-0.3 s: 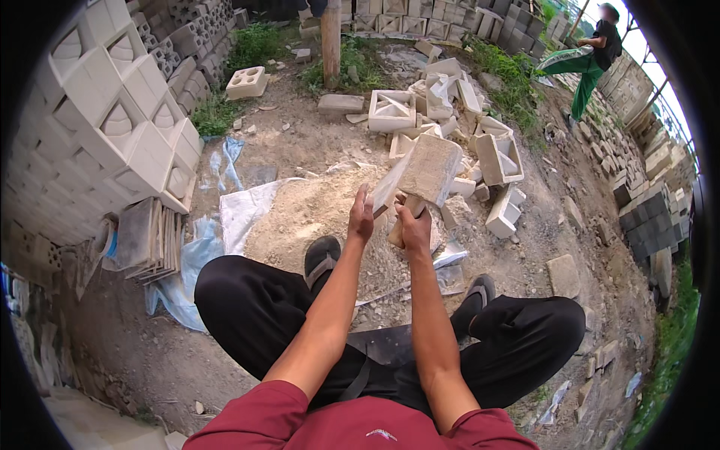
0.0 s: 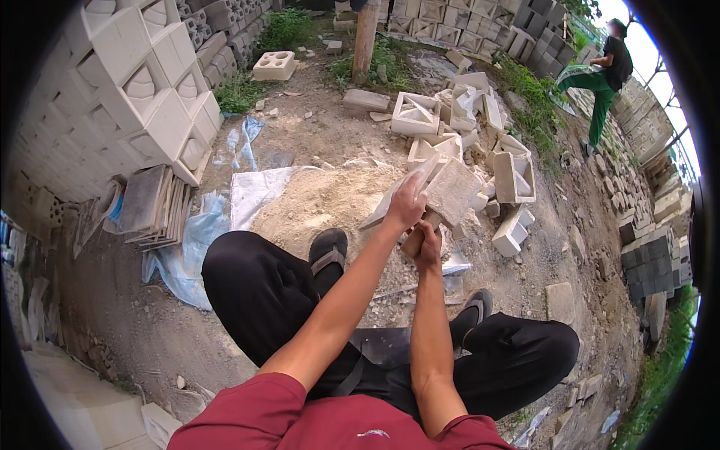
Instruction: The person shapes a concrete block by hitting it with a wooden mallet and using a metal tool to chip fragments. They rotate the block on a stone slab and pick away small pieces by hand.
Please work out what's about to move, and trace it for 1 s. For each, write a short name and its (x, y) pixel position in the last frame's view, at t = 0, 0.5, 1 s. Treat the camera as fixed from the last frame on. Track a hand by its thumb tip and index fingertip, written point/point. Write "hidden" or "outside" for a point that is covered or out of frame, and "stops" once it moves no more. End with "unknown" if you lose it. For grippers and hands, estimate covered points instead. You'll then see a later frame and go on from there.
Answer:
wooden mallet: (449, 196) (466, 234) (415, 221)
left hand: (418, 191)/(419, 171) (413, 199)/(424, 187) (406, 190)/(414, 174)
right hand: (420, 220)/(419, 207) (444, 232)/(442, 232) (387, 244)/(390, 244)

